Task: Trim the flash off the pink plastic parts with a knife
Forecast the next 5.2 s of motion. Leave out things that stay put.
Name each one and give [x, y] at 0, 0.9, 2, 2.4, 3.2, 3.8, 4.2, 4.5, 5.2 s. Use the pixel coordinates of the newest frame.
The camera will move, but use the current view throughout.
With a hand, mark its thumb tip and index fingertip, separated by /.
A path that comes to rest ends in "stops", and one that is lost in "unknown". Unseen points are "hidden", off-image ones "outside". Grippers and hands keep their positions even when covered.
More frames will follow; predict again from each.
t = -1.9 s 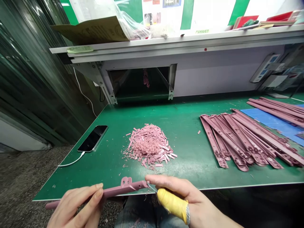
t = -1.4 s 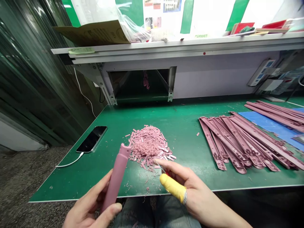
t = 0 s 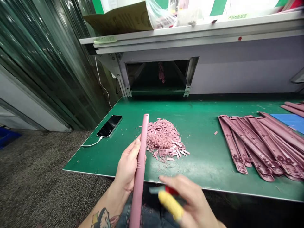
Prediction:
long pink plastic part: [140, 174] [161, 177] [149, 190] [138, 169] [157, 183] [154, 182] [131, 175] [110, 159] [85, 149]
red-handled knife: [167, 190] [193, 142] [163, 183] [165, 212] [174, 158] [174, 158] [174, 185] [160, 203] [173, 184]
left hand: [140, 139]/[144, 135] [161, 160]/[163, 153] [158, 157]/[159, 151] [142, 134]/[145, 130] [158, 170]/[159, 160] [158, 172]/[158, 163] [124, 144]/[129, 134] [124, 175]/[118, 138] [58, 148]/[83, 125]
right hand: [162, 193]/[158, 177] [185, 138]/[183, 131] [155, 186]/[162, 188] [160, 223]/[152, 221] [164, 154]/[170, 168] [164, 157]/[170, 168] [169, 188]/[157, 171] [152, 204]/[149, 206] [161, 190]/[158, 184]

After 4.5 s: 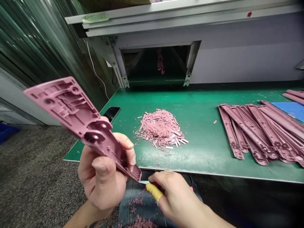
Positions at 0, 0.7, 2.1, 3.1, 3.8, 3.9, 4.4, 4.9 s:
long pink plastic part: [102, 141] [78, 135] hidden [103, 117] [128, 146] [120, 142] [113, 129] [102, 162]
red-handled knife: [159, 186] [171, 169] [158, 199] [159, 181] [178, 167] [182, 164] [166, 164] [172, 165]
left hand: [118, 155]/[111, 120] [49, 134]/[72, 107] unknown
right hand: [152, 187]/[148, 189] [160, 174]/[157, 169] [141, 214]/[138, 186] [153, 187]/[155, 187] [153, 168]/[155, 172] [158, 167]/[159, 171] [153, 176]/[165, 169] [165, 164]/[171, 171]

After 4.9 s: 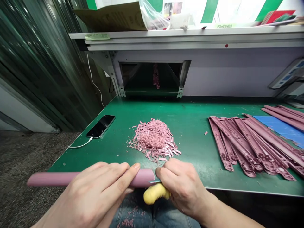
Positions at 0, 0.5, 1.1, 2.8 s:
long pink plastic part: [90, 179] [127, 191] [140, 176] [128, 151]
red-handled knife: [164, 180] [161, 172] [182, 159] [150, 211]
left hand: [122, 186]/[140, 169] [136, 194]/[145, 167] [139, 184]/[139, 162] [133, 143]/[134, 138]
right hand: [157, 179]/[163, 187] [157, 170]/[161, 180] [175, 148]/[171, 152] outside/[137, 209]

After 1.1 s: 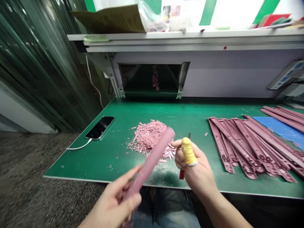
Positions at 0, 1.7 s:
long pink plastic part: [141, 179] [129, 153]
red-handled knife: [184, 161] [151, 216]
left hand: [140, 187]/[140, 164] [134, 145]/[134, 139]
right hand: [177, 150]/[172, 154] outside/[137, 213]

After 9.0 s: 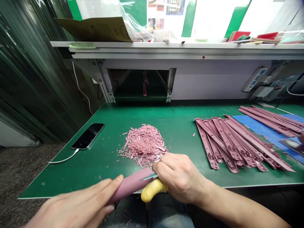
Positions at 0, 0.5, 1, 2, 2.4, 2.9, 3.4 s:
long pink plastic part: hidden hidden [125, 193] [111, 185] [129, 199] [124, 205] [116, 194]
red-handled knife: [159, 175] [160, 171] [158, 161] [154, 155] [152, 154] [137, 199] [148, 168]
right hand: [157, 172]/[160, 179] [156, 167]/[160, 177] [152, 162]/[149, 164] outside/[137, 221] [136, 161]/[149, 156] [127, 211]/[138, 205] [131, 194]/[140, 173]

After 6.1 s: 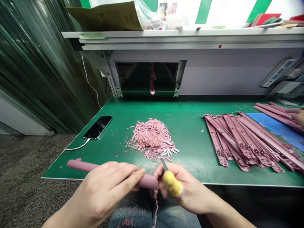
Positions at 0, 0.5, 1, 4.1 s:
long pink plastic part: [112, 173] [104, 146] [88, 195] [149, 94]
red-handled knife: [168, 172] [157, 181] [163, 182] [158, 103]
left hand: [124, 185]/[143, 173] [122, 180]/[145, 174] [122, 197]/[138, 180] unknown
right hand: [160, 180]/[159, 189] [142, 199]/[157, 183] [158, 185]/[163, 186] [151, 99]/[153, 99]

